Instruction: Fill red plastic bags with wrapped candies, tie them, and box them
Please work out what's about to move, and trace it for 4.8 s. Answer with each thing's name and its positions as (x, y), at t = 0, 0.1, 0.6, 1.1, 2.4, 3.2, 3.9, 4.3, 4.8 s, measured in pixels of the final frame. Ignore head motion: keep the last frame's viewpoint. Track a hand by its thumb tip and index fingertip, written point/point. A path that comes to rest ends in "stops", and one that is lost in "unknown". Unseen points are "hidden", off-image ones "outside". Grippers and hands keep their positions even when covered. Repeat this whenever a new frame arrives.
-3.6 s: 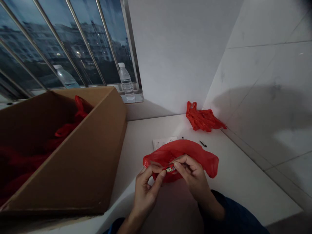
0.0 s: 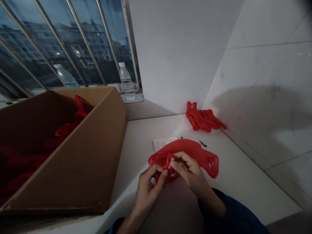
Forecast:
red plastic bag: (183, 155) (183, 155) (183, 155) (183, 155) (186, 161) (195, 170) (185, 170) (182, 172) (178, 167)
small red wrapped candy: (169, 162) (170, 163) (166, 171) (167, 172) hidden hidden hidden hidden hidden
left hand: (166, 170)/(165, 179) (166, 170)/(166, 173) (162, 169)/(162, 169) (162, 170)/(161, 172) (156, 181)/(151, 171) (174, 123)/(177, 123) (170, 138)/(165, 132) (171, 136)/(177, 137) (151, 137)/(148, 134)
right hand: (171, 163)/(170, 162) (172, 165)/(168, 161) (170, 174)/(170, 167) (172, 172)/(171, 175) (220, 160)/(228, 150) (176, 138)/(175, 119) (178, 132)/(170, 129) (179, 142)/(178, 142) (198, 178)/(205, 180)

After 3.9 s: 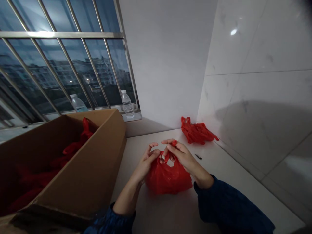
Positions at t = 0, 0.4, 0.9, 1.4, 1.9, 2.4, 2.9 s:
red plastic bag: (168, 175) (166, 178) (167, 176) (169, 184) (169, 184) (169, 184) (169, 179)
left hand: (161, 151)/(159, 146) (163, 149)/(169, 150) (148, 151)/(146, 149) (170, 184)/(165, 165) (170, 180)/(165, 165) (170, 181)/(166, 166) (172, 188)/(169, 168)
right hand: (168, 146)/(162, 143) (170, 155)/(169, 154) (189, 189)/(196, 191) (171, 200)/(168, 162) (166, 197)/(165, 167) (166, 195)/(164, 169) (167, 186)/(166, 165)

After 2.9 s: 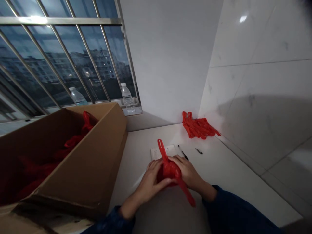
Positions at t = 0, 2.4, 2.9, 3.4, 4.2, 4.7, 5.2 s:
red plastic bag: hidden hidden (191, 123) (176, 126) (167, 161) (164, 164) (165, 166)
right hand: (167, 178)/(166, 158) (188, 172)/(185, 174) (186, 138)/(185, 133) (187, 119)/(184, 119) (171, 168)/(173, 165) (184, 159)/(187, 161) (174, 158)/(174, 159)

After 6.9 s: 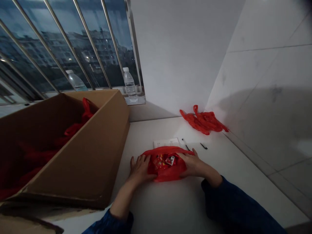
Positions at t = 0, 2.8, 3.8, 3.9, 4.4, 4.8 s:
red plastic bag: (167, 164) (168, 150) (170, 164) stops
red and yellow snack packet: (160, 161) (154, 147) (154, 151) (157, 149) stops
left hand: (154, 176)/(151, 157) (147, 152)/(146, 152) (142, 152)/(150, 157) (144, 153)/(150, 160) (150, 154)/(149, 163) (151, 155)/(149, 164)
right hand: (179, 178)/(175, 155) (165, 162)/(159, 160) (163, 155)/(167, 158) (164, 152)/(167, 160) (166, 142)/(167, 151) (166, 145)/(170, 152)

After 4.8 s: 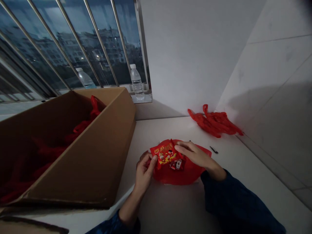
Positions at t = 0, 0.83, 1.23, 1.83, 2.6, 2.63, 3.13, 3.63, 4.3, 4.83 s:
red plastic bag: (178, 168) (177, 161) (177, 160) (176, 159) (179, 159) (180, 160) (193, 170) (176, 166) (173, 169) (174, 170)
red and yellow snack packet: (164, 153) (166, 157) (166, 157) (166, 157) (169, 158) (171, 159) hidden hidden hidden hidden
left hand: (157, 156)/(155, 166) (154, 160)/(157, 146) (150, 163)/(160, 153) (151, 161)/(156, 149) (144, 154)/(143, 159) (142, 152)/(142, 156) (145, 126)/(140, 137) (163, 133)/(168, 127) (171, 142)/(167, 135) (169, 147)/(176, 140)
right hand: (174, 147)/(178, 154) (181, 149)/(177, 146) (190, 152)/(182, 150) (191, 148)/(186, 147) (214, 140)/(216, 143) (216, 136)/(217, 139) (250, 114)/(241, 117) (181, 143)/(186, 123) (178, 136)/(171, 138) (179, 149)/(177, 150)

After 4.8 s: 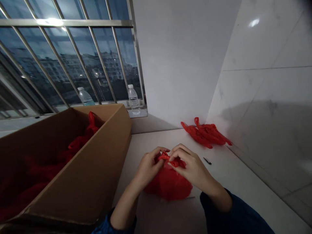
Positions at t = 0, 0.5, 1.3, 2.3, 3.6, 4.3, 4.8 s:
red plastic bag: (168, 182) (167, 176) (169, 172) (171, 179) stops
left hand: (164, 160)/(171, 153) (159, 148)/(159, 143) (155, 145)/(152, 140) (167, 172)/(170, 160) (168, 174)/(164, 158) (169, 172)/(167, 160) (169, 173)/(167, 161)
right hand: (173, 162)/(171, 163) (181, 163)/(181, 168) (183, 161)/(182, 157) (169, 180)/(169, 157) (170, 179)/(171, 157) (171, 174)/(167, 161) (171, 174)/(167, 162)

